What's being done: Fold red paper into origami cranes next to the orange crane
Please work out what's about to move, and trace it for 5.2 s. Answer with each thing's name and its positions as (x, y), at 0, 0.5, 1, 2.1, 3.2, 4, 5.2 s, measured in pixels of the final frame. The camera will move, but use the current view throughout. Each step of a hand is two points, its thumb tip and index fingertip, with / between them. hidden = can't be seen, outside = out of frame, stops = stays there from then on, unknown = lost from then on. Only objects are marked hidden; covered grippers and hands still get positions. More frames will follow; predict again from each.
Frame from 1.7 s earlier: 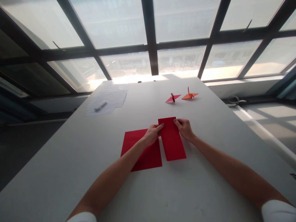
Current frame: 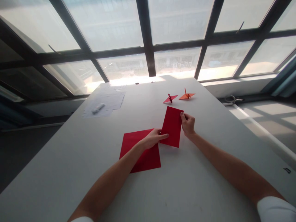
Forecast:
creased red paper sheet: (172, 127) (161, 117) (156, 114) (173, 147) (173, 141) (172, 138) (169, 132)
left hand: (169, 135)/(171, 134) (162, 125)/(163, 124) (159, 124)/(160, 122) (175, 127)/(177, 130) (170, 124)/(173, 125) (168, 123)/(170, 124) (161, 118)/(163, 119)
right hand: (182, 113)/(180, 119) (179, 116)/(170, 121) (170, 125)/(170, 125) (175, 126)/(174, 128) (174, 122)/(174, 123) (175, 119)/(174, 121) (173, 122)/(171, 125)

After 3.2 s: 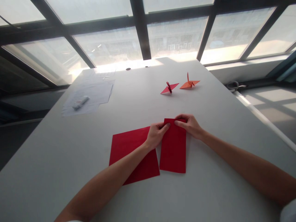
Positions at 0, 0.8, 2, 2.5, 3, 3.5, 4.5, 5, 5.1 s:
creased red paper sheet: (174, 146) (173, 142) (169, 133) (169, 121) (164, 118) (168, 122) (173, 127) (171, 125) (168, 122)
left hand: (170, 124)/(173, 125) (167, 123)/(170, 123) (159, 117)/(162, 116) (160, 115)/(168, 114) (158, 115)/(163, 114) (165, 118)/(169, 118) (172, 123)/(175, 123) (169, 121)/(172, 121) (165, 118)/(169, 118)
right hand: (175, 122)/(175, 122) (177, 118)/(175, 119) (174, 122)/(171, 124) (175, 120)/(174, 122) (173, 124)/(170, 123) (176, 117)/(175, 120) (182, 108)/(179, 111) (184, 107)/(179, 113) (179, 112)/(177, 119)

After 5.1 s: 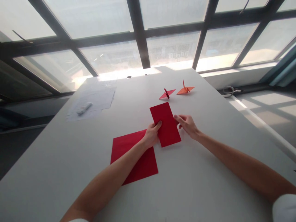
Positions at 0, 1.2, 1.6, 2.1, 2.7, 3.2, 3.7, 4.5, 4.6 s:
creased red paper sheet: (165, 125) (162, 111) (157, 115) (167, 120) (170, 123) (172, 126) (169, 122) (156, 115) (156, 115)
left hand: (163, 121)/(167, 121) (163, 123)/(166, 118) (158, 118)/(160, 117) (165, 124)/(169, 121) (168, 127)/(171, 124) (169, 129)/(172, 128) (167, 126)/(170, 124) (157, 118)/(158, 116) (156, 118)/(158, 116)
right hand: (175, 115)/(174, 122) (174, 120)/(172, 120) (170, 125)/(169, 123) (174, 116)/(174, 119) (178, 111)/(175, 114) (184, 107)/(181, 114) (184, 107)/(176, 113) (172, 123)/(174, 131) (172, 123)/(174, 131)

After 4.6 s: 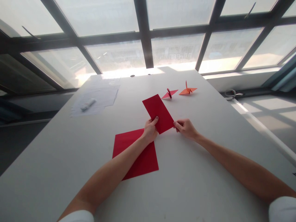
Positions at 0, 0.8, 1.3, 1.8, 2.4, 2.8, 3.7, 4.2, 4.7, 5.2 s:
creased red paper sheet: (158, 114) (163, 115) (167, 117) (170, 120) (173, 124) (173, 125) (158, 113) (168, 118) (167, 124) (173, 127)
left hand: (158, 116)/(160, 115) (163, 119)/(166, 117) (166, 121)/(169, 119) (169, 124)/(172, 122) (170, 126)/(174, 125) (171, 127)/(174, 127) (159, 116)/(161, 115) (160, 116)/(163, 116) (164, 123)/(168, 120) (163, 120)/(164, 120)
right hand: (174, 122)/(176, 130) (173, 122)/(177, 130) (175, 119)/(179, 126) (177, 114)/(180, 122) (183, 108)/(183, 117) (186, 107)/(186, 115) (172, 123)/(176, 132) (175, 119)/(175, 121) (166, 128)/(166, 120) (179, 119)/(177, 118)

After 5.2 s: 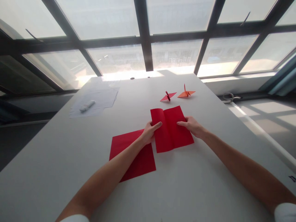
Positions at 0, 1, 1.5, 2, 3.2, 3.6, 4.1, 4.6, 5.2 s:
creased red paper sheet: (171, 129) (176, 119) (166, 123) (166, 129) (167, 134) (171, 138) (168, 124) (172, 126) (170, 127)
left hand: (161, 122)/(163, 122) (161, 120)/(160, 120) (146, 120)/(149, 122) (146, 134)/(146, 126) (146, 127)/(149, 127) (164, 129)/(167, 131) (167, 125)/(165, 121) stops
right hand: (177, 122)/(175, 121) (187, 115)/(184, 112) (178, 122)/(175, 117) (179, 129)/(176, 123) (180, 127)/(175, 122) (178, 123)/(172, 120) (180, 117)/(173, 121) (177, 124)/(172, 121) (175, 126)/(171, 122)

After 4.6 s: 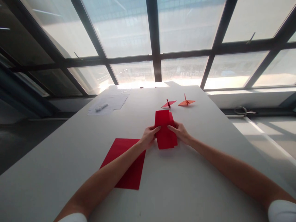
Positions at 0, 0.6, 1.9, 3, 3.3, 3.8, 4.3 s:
creased red paper sheet: (165, 129) (163, 130) (162, 132) (162, 132) (164, 134) (163, 137) (164, 139)
left hand: (161, 127)/(163, 126) (161, 127)/(162, 124) (159, 125)/(157, 123) (159, 126)/(158, 124) (160, 126)/(160, 124) (157, 122)/(157, 122) (159, 124)/(159, 119)
right hand: (169, 127)/(166, 125) (168, 129)/(165, 125) (167, 130)/(164, 134) (167, 130)/(164, 133) (167, 129)/(165, 134) (166, 132)/(164, 136) (166, 134)/(165, 138)

